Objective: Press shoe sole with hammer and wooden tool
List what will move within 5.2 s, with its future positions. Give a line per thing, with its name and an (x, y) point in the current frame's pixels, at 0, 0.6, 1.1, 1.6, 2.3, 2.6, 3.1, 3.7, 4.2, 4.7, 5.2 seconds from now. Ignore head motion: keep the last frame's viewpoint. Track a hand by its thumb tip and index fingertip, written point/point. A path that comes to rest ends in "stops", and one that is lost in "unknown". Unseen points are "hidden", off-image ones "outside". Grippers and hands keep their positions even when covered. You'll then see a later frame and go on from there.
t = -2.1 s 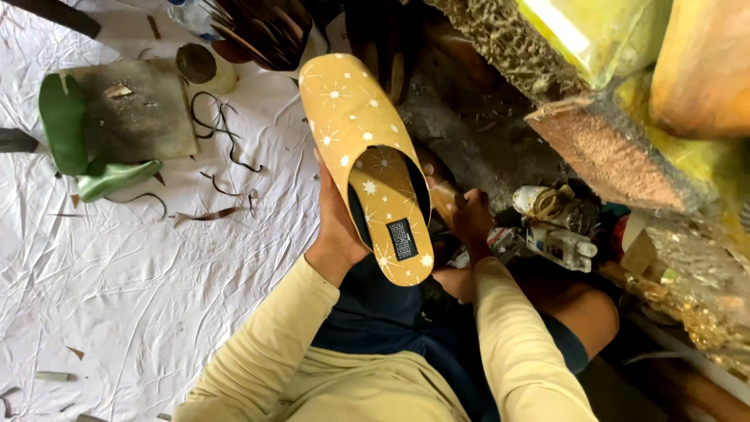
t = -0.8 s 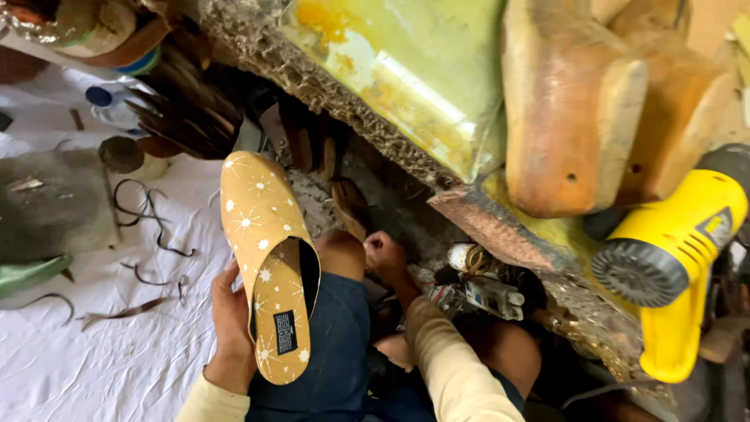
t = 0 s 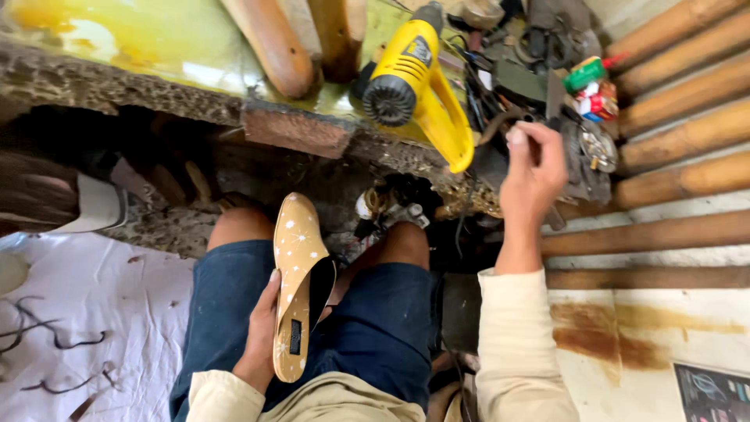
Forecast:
yellow slipper with white stars: (300, 281) (302, 275) (315, 262) (328, 258) (328, 261) (319, 259) (311, 267) (308, 263) (303, 263) (298, 266) (295, 260)
cobbler's hammer with dark handle: (525, 158) (560, 163) (388, 371) (377, 342) (360, 339) (360, 337) (357, 363) (342, 320) (340, 357) (332, 352) (307, 353)
left hand: (277, 272)/(304, 270) (282, 267)/(308, 265) (296, 267)/(314, 259) (304, 268)/(306, 246) (301, 268)/(312, 261) (295, 266)/(300, 254) (291, 270)/(291, 253) (286, 266)/(293, 254) (288, 273)/(298, 262) (280, 272)/(297, 270) (271, 275)/(291, 269)
right hand: (522, 138)/(522, 131) (549, 176)/(568, 167) (357, 390)/(349, 323) (357, 330)/(346, 327) (334, 328)/(329, 328) (322, 319)/(317, 320) (318, 350)/(309, 340) (303, 323)/(298, 320) (310, 341)/(302, 332) (301, 337)/(291, 330) (273, 347)/(268, 336)

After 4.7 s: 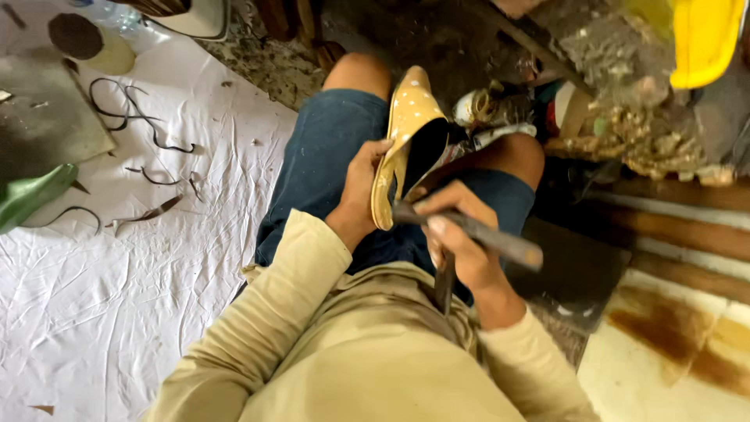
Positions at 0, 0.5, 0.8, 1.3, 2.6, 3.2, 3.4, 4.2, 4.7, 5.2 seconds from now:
yellow slipper with white stars: (410, 141) (408, 134) (391, 127) (394, 109) (398, 164) (395, 164) (393, 164) stops
cobbler's hammer with dark handle: (454, 240) (432, 231) (463, 211) (391, 181) (449, 130) (458, 88) (462, 100) (465, 139) (461, 141) (457, 141)
left hand: (392, 141)/(406, 145) (380, 140)/(397, 142) (362, 113)/(397, 123) (327, 78)/(349, 22) (420, 20)/(427, 71) (397, 24)/(411, 73) (390, 18)/(409, 74) (390, 93)/(391, 28) (382, 79)/(399, 49) (373, 84)/(396, 43)
right hand: (431, 213)/(417, 201) (404, 211)/(395, 199) (392, 186)/(403, 146) (352, 145)/(360, 121) (422, 126)/(410, 104) (434, 66)/(417, 61) (427, 61)/(424, 55) (442, 100)/(438, 91) (429, 106)/(427, 94) (425, 104)/(423, 94)

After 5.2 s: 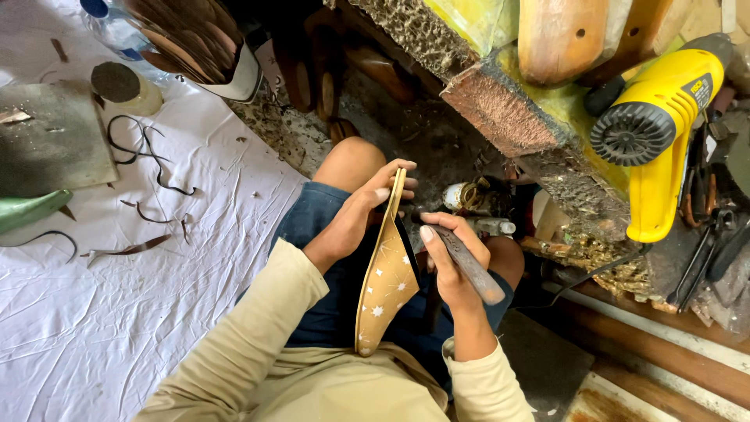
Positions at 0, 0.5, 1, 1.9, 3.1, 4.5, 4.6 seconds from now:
yellow slipper with white stars: (387, 267) (387, 267) (388, 266) (371, 267) (393, 235) (444, 225) (452, 225)
cobbler's hammer with dark handle: (451, 260) (451, 263) (452, 235) (499, 280) (697, 252) (690, 257) (690, 257)
left hand: (385, 195)/(409, 164) (389, 165)/(411, 169) (417, 160)/(418, 181) (384, 186)/(396, 157) (379, 142)/(398, 167) (370, 132)/(415, 158) (376, 135)/(419, 154)
right hand: (428, 225)/(427, 214) (428, 231)/(428, 219) (436, 211)/(431, 196) (476, 247)/(479, 236) (695, 228)/(726, 207) (472, 281)/(493, 257) (486, 279)/(511, 255)

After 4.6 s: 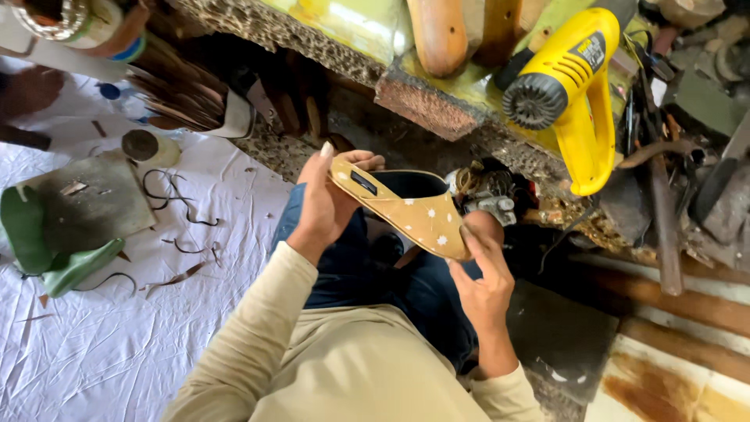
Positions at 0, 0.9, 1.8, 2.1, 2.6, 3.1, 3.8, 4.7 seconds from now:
yellow slipper with white stars: (404, 211) (393, 215) (412, 247) (414, 262) (405, 228) (396, 236) (416, 246) (404, 253)
cobbler's hammer with dark handle: (663, 202) (663, 202) (663, 202) (663, 202) (663, 202) (674, 207) (478, 273) (472, 271)
left hand: (318, 148)/(367, 156) (307, 185)/(332, 190) (346, 256)/(361, 240) (365, 284)/(382, 269) (403, 248)/(414, 236) (384, 244)/(406, 240) (417, 276)/(427, 254) (409, 282)/(415, 253)
right hand: (448, 254)/(462, 229) (452, 253)/(489, 221) (473, 261)/(499, 214) (466, 219)/(461, 209) (496, 191)/(469, 172) (648, 178)/(666, 145) (490, 242)/(478, 226) (465, 233)/(448, 222)

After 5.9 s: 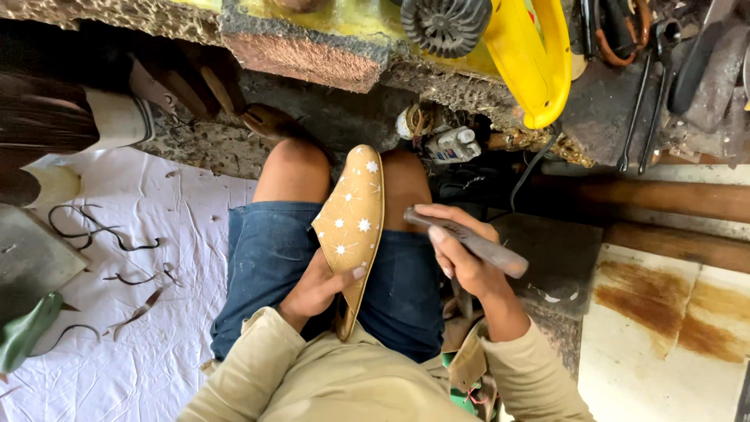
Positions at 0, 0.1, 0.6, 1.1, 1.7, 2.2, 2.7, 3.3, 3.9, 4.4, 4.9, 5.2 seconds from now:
yellow slipper with white stars: (353, 234) (353, 230) (352, 228) (347, 233) (350, 229) (368, 235) (344, 237) (386, 274) (339, 227) (326, 230) (309, 246) (305, 248)
cobbler's hammer with dark handle: (462, 256) (455, 244) (439, 214) (440, 255) (431, 272) (464, 250) (432, 270) (505, 262) (678, 82) (671, 77) stops
yellow heat gun: (492, 29) (492, 29) (492, 29) (492, 29) (492, 29) (492, 29) (492, 29) (492, 29) (492, 29) outside outside outside
left hand: (367, 268)/(371, 254) (368, 266)/(373, 246) (368, 264)/(367, 228) (352, 258)/(360, 234) (338, 242)/(366, 228) (374, 302)/(384, 266) (372, 283)/(369, 252) (229, 289)/(259, 257) (273, 170)/(318, 172) (253, 161)/(299, 147) (214, 184)/(272, 156) (216, 194)/(259, 163)
right hand: (438, 225)/(422, 208) (420, 220)/(404, 202) (412, 185)/(394, 189) (425, 226)/(400, 215) (412, 244)/(390, 241) (416, 236)/(413, 192) (375, 248)/(380, 219) (440, 239)/(435, 220) (634, 40)/outside (504, 55)/outside outside outside

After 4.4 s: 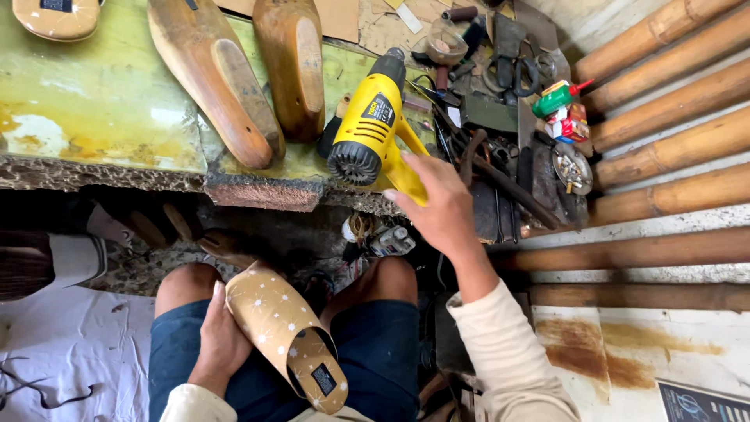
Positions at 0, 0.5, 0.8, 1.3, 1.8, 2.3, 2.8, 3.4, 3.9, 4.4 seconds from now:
yellow slipper with white stars: (285, 334) (270, 352) (266, 355) (257, 363) (284, 340) (285, 371) (265, 385) (263, 381) (262, 378) (248, 356)
yellow heat gun: (375, 129) (401, 89) (385, 111) stops
small wooden tool with black wrapped grip: (333, 127) (333, 127) (331, 140) (404, 201) (336, 347) (350, 360) hidden hidden hidden (338, 355)
left hand: (218, 282)/(258, 266) (184, 306)/(234, 276) (184, 316)/(223, 283) (177, 326)/(222, 290) (213, 317)/(251, 274) (228, 346)/(270, 326) (224, 361)/(263, 335) (221, 351)/(264, 341) (210, 348)/(262, 341) (194, 306)/(244, 295)
right hand: (396, 188)/(410, 153) (400, 132)/(421, 99) (321, 154)/(334, 130) (401, 224)/(401, 215) (318, 355)/(320, 347) (306, 387)/(295, 375) (314, 384)/(304, 377) (347, 377)/(341, 373) (350, 380)/(347, 378) (354, 349)/(351, 349)

